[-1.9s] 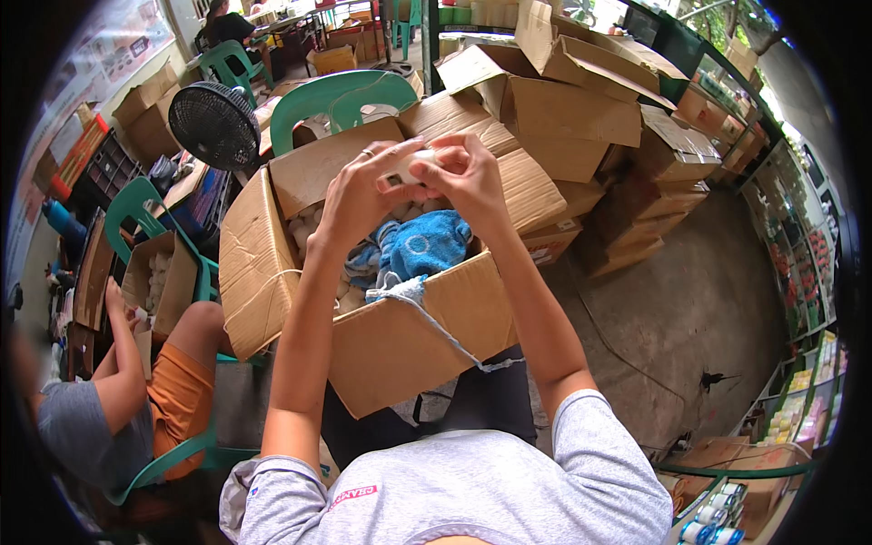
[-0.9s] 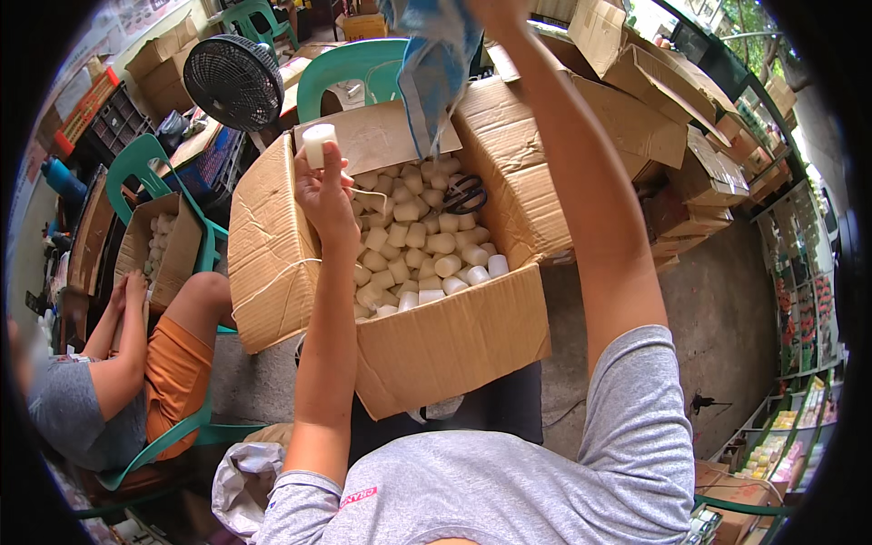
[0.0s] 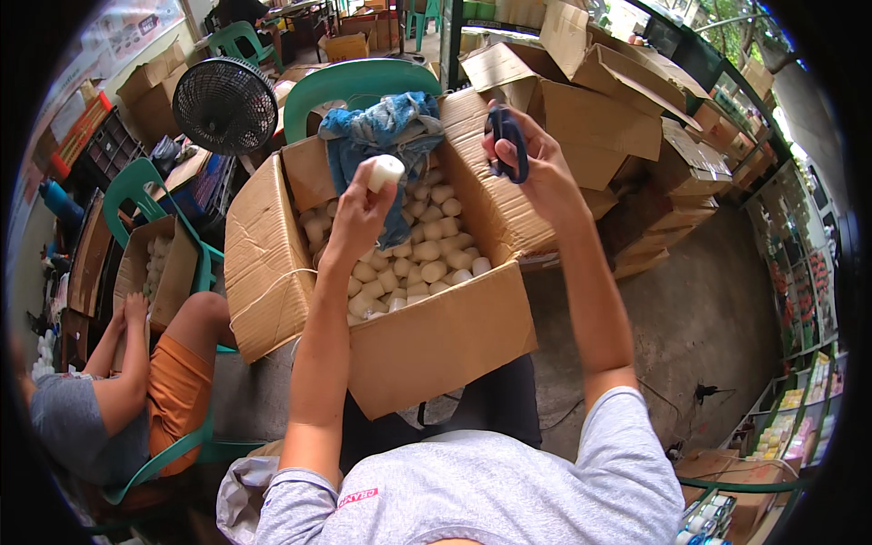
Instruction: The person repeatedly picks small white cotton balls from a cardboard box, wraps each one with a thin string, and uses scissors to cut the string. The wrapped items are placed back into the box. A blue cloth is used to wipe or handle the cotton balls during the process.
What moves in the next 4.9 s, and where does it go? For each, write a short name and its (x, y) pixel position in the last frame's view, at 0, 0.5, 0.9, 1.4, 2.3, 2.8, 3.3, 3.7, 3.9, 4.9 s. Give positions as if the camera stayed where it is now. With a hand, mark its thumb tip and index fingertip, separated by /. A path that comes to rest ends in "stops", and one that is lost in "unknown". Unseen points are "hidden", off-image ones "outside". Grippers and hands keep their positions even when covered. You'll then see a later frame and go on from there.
blue-handled scissors: (505, 139) (499, 164) (536, 167) (535, 173) (492, 190) (391, 239) (397, 228) (399, 230) (401, 228) (441, 231)
small white cylindrical piece: (386, 173) (415, 196) (412, 198) (413, 200) (407, 194) (330, 160) (336, 159) (350, 161) (351, 161) hidden
left hand: (395, 182)/(386, 163) (420, 209)/(417, 188) (421, 213)/(420, 188) (421, 215)/(420, 187) (412, 204)/(408, 177) (319, 173)/(336, 139) (328, 174)/(343, 141) (337, 173)/(355, 145) (338, 173)/(356, 146) (395, 184)/(396, 193)
right hand: (490, 157)/(489, 120) (452, 194)/(479, 143) (468, 187)/(506, 138) (466, 191)/(500, 145) (450, 202)/(474, 161) (403, 215)/(364, 243) (414, 202)/(373, 230) (411, 207)/(379, 235) (415, 204)/(380, 232) (568, 84)/(574, 81)

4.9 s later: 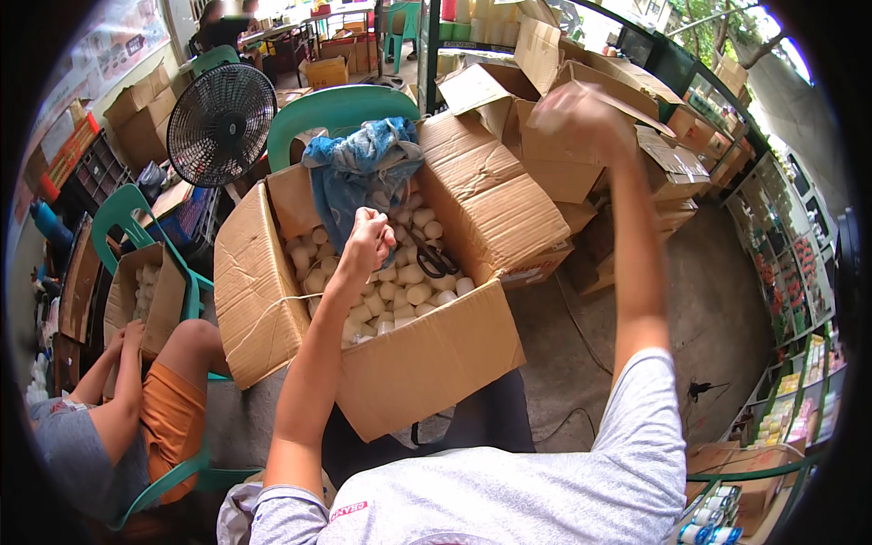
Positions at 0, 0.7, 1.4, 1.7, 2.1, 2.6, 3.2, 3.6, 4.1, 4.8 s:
thin white string: (297, 297) (296, 295) (289, 296) (291, 296) (293, 296) (296, 294) (293, 298) (298, 294) (294, 295) (428, 191)
left hand: (382, 209)/(384, 218) (371, 206)/(400, 214) (403, 233)/(403, 246) (403, 236)/(399, 242) (405, 230)/(407, 227) (402, 230)/(399, 227) (402, 228)/(397, 225) (411, 230)/(412, 229) (392, 238)/(391, 241) (190, 192)/(198, 188)
right hand: (547, 105)/(553, 101) (397, 234)/(396, 229) (410, 235)/(410, 233) (412, 238)/(411, 236) (420, 221)/(419, 240) (409, 228)/(408, 233) (415, 233)/(413, 238) (419, 230)/(417, 234) (419, 238)/(418, 237) (606, 235)/(602, 229)

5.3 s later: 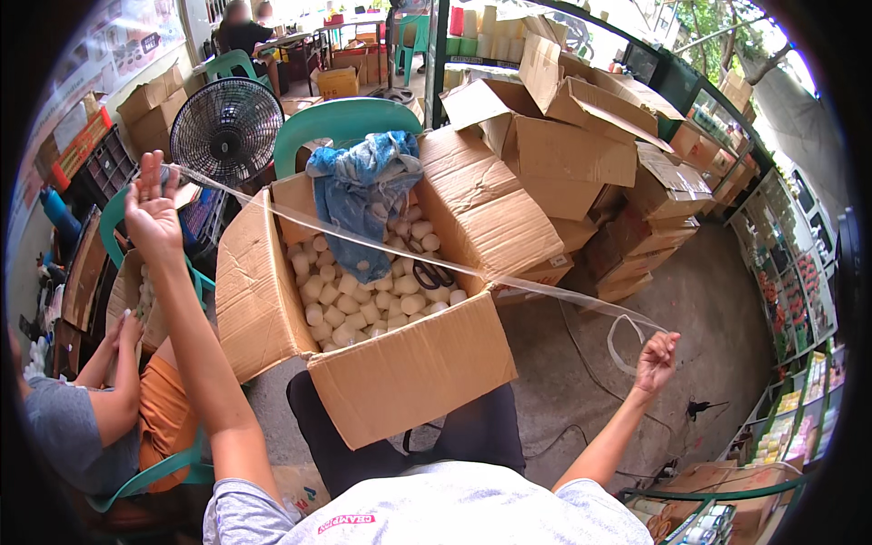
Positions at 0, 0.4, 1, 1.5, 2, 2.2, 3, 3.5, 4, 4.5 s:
blue patterned cloth: (362, 188) (362, 188) (362, 188) (362, 188) (362, 188) (362, 188) (362, 182) (346, 155) (349, 173) (329, 170)
thin white string: (436, 262) (437, 287) (416, 375) (402, 343) (398, 343) (400, 344) (395, 337) (397, 344) (395, 341) (400, 348)
small white cylindrical piece: hidden hidden hidden hidden hidden (375, 244) (334, 188) (338, 196) (354, 200) (335, 201)
left hand: (134, 189)/(147, 162) (131, 196)/(138, 191) (429, 240)/(435, 251) (358, 201)/(371, 210) (356, 216)/(366, 223) (352, 216)/(359, 216) (310, 179)/(331, 194) (325, 181)/(350, 193) (342, 181)/(349, 203) (324, 188)/(349, 195)
right hand: (675, 341)/(678, 337) (674, 369)/(678, 363) (431, 277)/(433, 275) (383, 295)/(363, 258) (373, 270)/(364, 250) (375, 225)/(381, 213) (378, 203)/(382, 201) (354, 195)/(348, 173) (367, 180)/(363, 181) (346, 190)/(343, 180)

